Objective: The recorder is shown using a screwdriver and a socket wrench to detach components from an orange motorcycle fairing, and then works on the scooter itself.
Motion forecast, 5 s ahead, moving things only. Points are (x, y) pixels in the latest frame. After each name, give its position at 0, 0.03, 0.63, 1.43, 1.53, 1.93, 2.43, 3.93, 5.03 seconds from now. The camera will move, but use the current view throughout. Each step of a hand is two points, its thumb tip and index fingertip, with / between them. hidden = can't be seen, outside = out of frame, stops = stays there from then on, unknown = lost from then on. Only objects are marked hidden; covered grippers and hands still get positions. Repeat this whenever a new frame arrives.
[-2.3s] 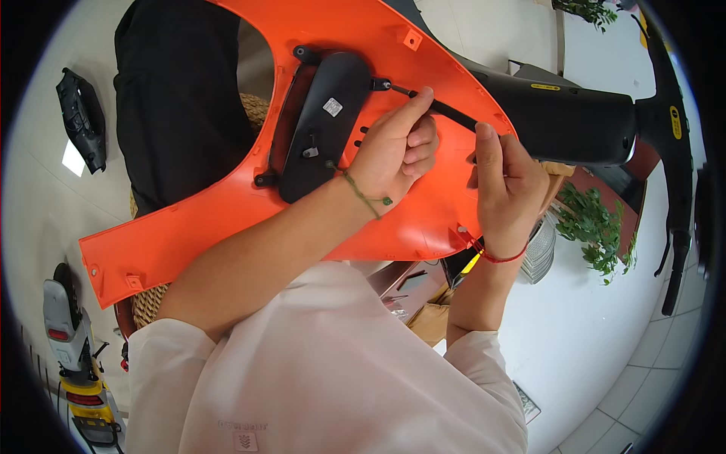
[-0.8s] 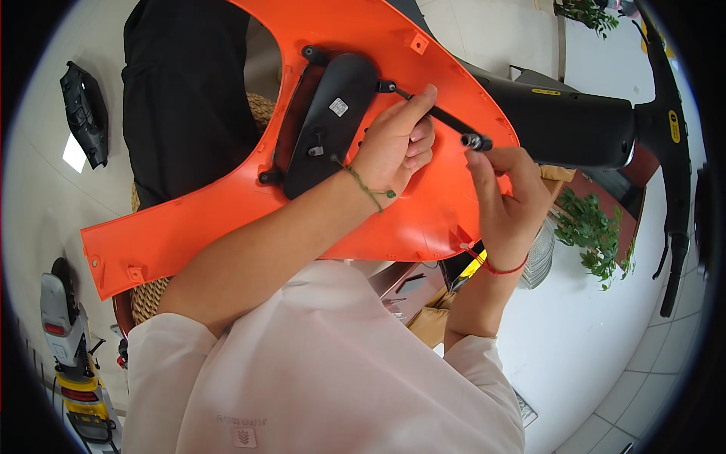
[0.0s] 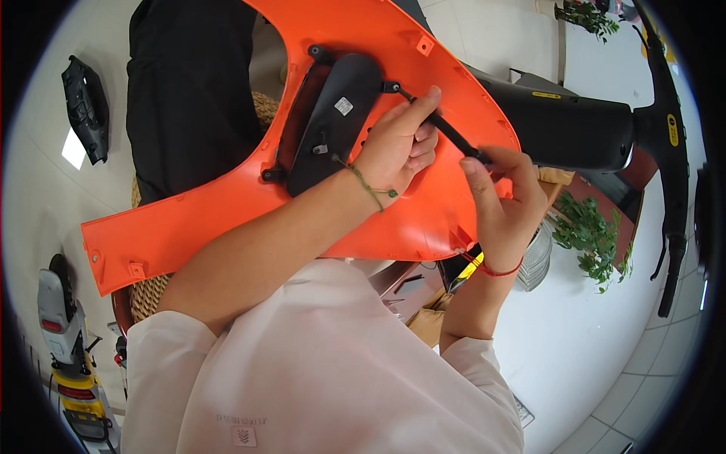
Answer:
black L-shaped socket wrench with screwdriver bit: (447, 129) (447, 127) (445, 139) (453, 121) (449, 131) (447, 138) (459, 117) (442, 143) (440, 128)
left hand: (432, 91)/(438, 116) (432, 91)/(438, 117) (431, 94)/(429, 124) (432, 95)/(428, 120) (433, 97)/(430, 121) (435, 98)/(436, 122) (431, 100)/(419, 128) (422, 96)/(423, 126) (407, 90)/(409, 122)
right hand: (481, 152)/(484, 149) (476, 154)/(478, 156) (459, 165)/(478, 156) (465, 164)/(487, 145) (467, 161)/(483, 152) (459, 160)/(486, 128) (473, 151)/(489, 133) (456, 154)/(485, 129) (447, 152)/(472, 114)

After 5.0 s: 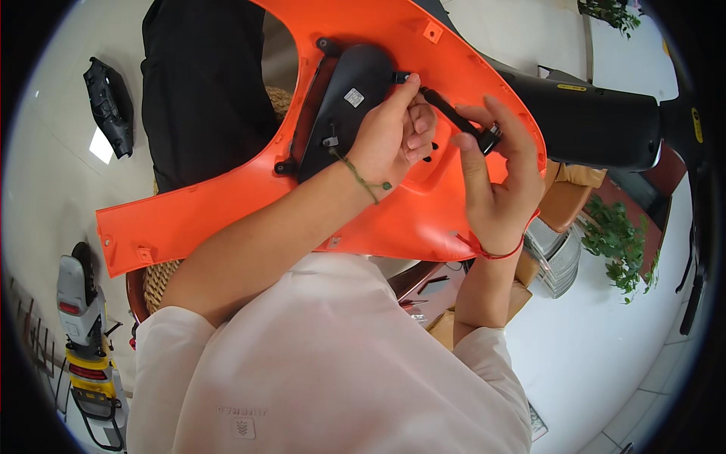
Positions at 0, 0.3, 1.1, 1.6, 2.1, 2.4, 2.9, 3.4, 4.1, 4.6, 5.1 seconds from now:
black L-shaped socket wrench with screwdriver bit: (451, 115) (469, 125) (438, 148) (428, 161) (423, 178) (413, 172) (412, 163) (430, 162) (387, 162) (373, 165) (391, 157)
left hand: (417, 77)/(421, 110) (429, 91)/(423, 121) (381, 122)/(383, 134) (375, 147)/(371, 155) (289, 84)/(313, 77) (288, 81)/(295, 96) (296, 110)/(307, 110) (288, 90)/(295, 96) (295, 90)/(302, 100) (292, 91)/(303, 102) (288, 83)/(303, 95)
right hand: (458, 139)/(482, 97) (483, 152)/(519, 122) (468, 159)/(467, 133) (456, 160)/(453, 138) (457, 163)/(450, 140) (449, 163)/(444, 138) (443, 170)/(447, 146) (452, 181)/(466, 160) (403, 199)/(424, 197) (393, 201)/(400, 210) (398, 181)/(421, 172)

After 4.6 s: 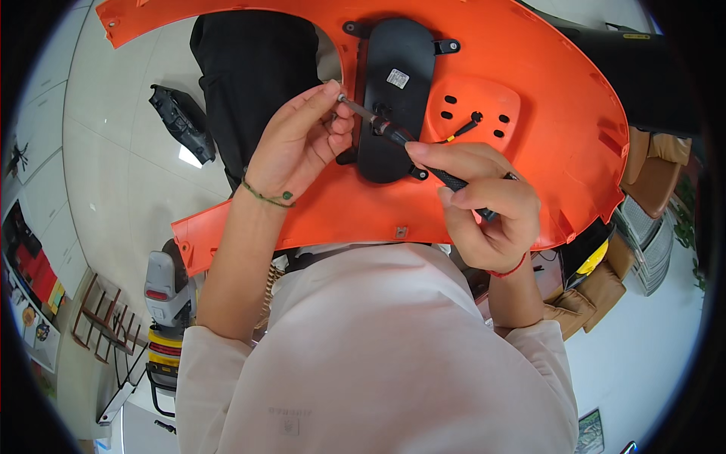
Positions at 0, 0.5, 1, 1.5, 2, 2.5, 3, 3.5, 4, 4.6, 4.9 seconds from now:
black L-shaped socket wrench with screwdriver bit: (417, 151) (435, 139) (452, 73) (381, 18) (378, 20) (378, 13) (367, 16) (373, 12) (365, 5) (331, 12) (354, 20)
small silver screw: (341, 98) (339, 91) (362, 22) (337, 24) (353, 25) (354, 24) (351, 26) hidden hidden hidden hidden
left hand: (327, 86)/(341, 94) (322, 78)/(342, 86) (348, 16)/(359, 24) (326, 20)/(341, 29) (339, 30)/(359, 32) (341, 39)/(364, 31) (338, 45)/(364, 35) (348, 33)/(341, 19) (352, 30)/(351, 12) (338, 39)/(334, 27) (346, 45)/(335, 37)
right hand: (447, 190)/(449, 201) (449, 167)/(473, 154) (461, 104)/(491, 93) (392, 33)/(401, 2) (379, 29)/(388, 4) (378, 22)/outside (362, 23)/outside (350, 26)/outside outside (374, 39)/outside outside

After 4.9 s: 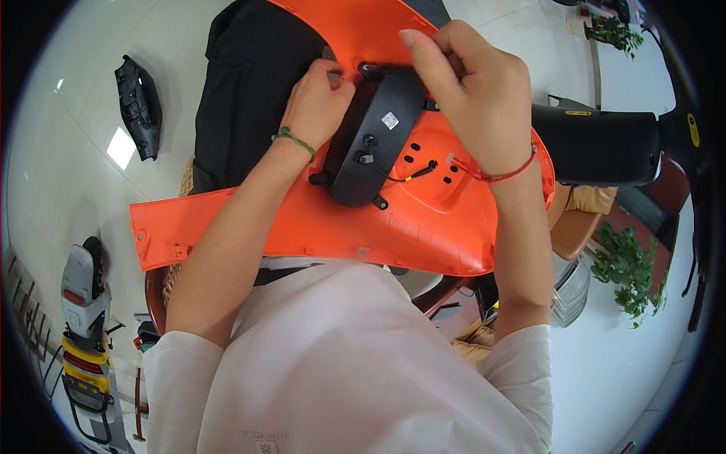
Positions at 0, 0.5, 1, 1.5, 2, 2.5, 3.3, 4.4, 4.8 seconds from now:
black L-shaped socket wrench with screwdriver bit: (402, 69) (403, 70) (402, 64) (403, 79) (398, 66) (393, 71) (400, 91) (390, 80) (392, 79)
left hand: (348, 80)/(336, 69) (350, 87)/(331, 70) (349, 99)/(342, 90) (349, 100)/(342, 90) unknown
right hand: (416, 48)/(430, 33) (414, 80)/(414, 48) (404, 85)/(404, 61) (412, 64)/(417, 60) (409, 80)/(416, 53) (409, 74)/(411, 65) (419, 86)/(403, 80) (394, 100)/(408, 71) (414, 74)/(403, 68)

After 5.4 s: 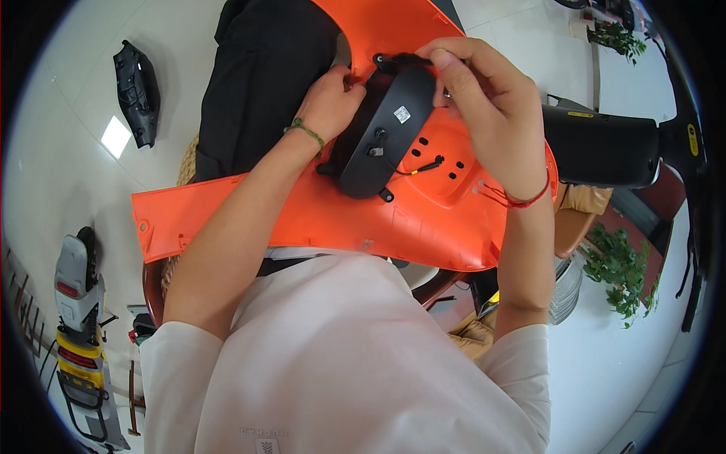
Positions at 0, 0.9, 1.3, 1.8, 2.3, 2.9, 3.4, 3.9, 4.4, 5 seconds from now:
black L-shaped socket wrench with screwdriver bit: (413, 60) (419, 66) (419, 52) (436, 68) (419, 71) (425, 60) (425, 78) (421, 66) (422, 76) (415, 63)
right hand: (437, 70)/(428, 53) (441, 64)/(426, 58) (437, 63)/(433, 33) (436, 72)/(445, 51) (450, 56)/(426, 57) (452, 59)/(454, 81) (439, 122)/(433, 76) (412, 107)/(437, 61) (419, 114)/(406, 64) (450, 83)/(444, 62)

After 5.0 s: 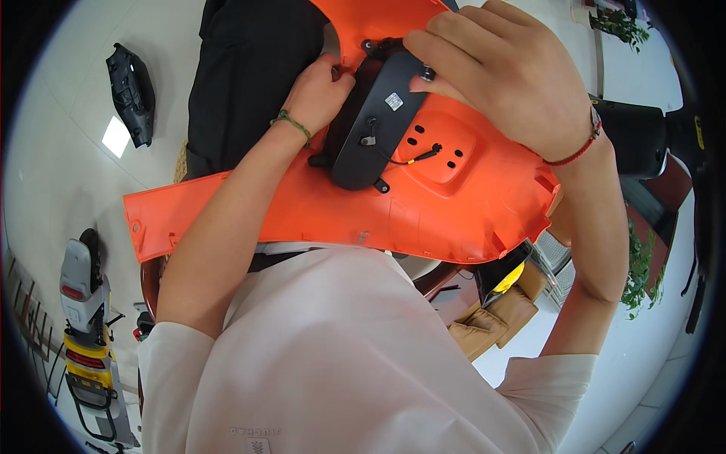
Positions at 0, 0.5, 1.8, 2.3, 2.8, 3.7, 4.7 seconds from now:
black L-shaped socket wrench with screwdriver bit: (397, 47) (390, 60) (398, 225) (389, 219) (390, 223) (387, 219) (327, 235)
left hand: (348, 76)/(340, 67) (348, 77)/(341, 68) (282, 166)/(291, 157) (299, 170)/(314, 169) (303, 173)/(314, 172) (300, 170)/(313, 170) (303, 175)/(311, 174)
right hand: (437, 66)/(429, 44) (415, 70)/(409, 36) (421, 241)/(434, 230) (408, 246)/(423, 233) (407, 250)/(421, 238) (409, 252)/(415, 239) (341, 280)/(337, 268)

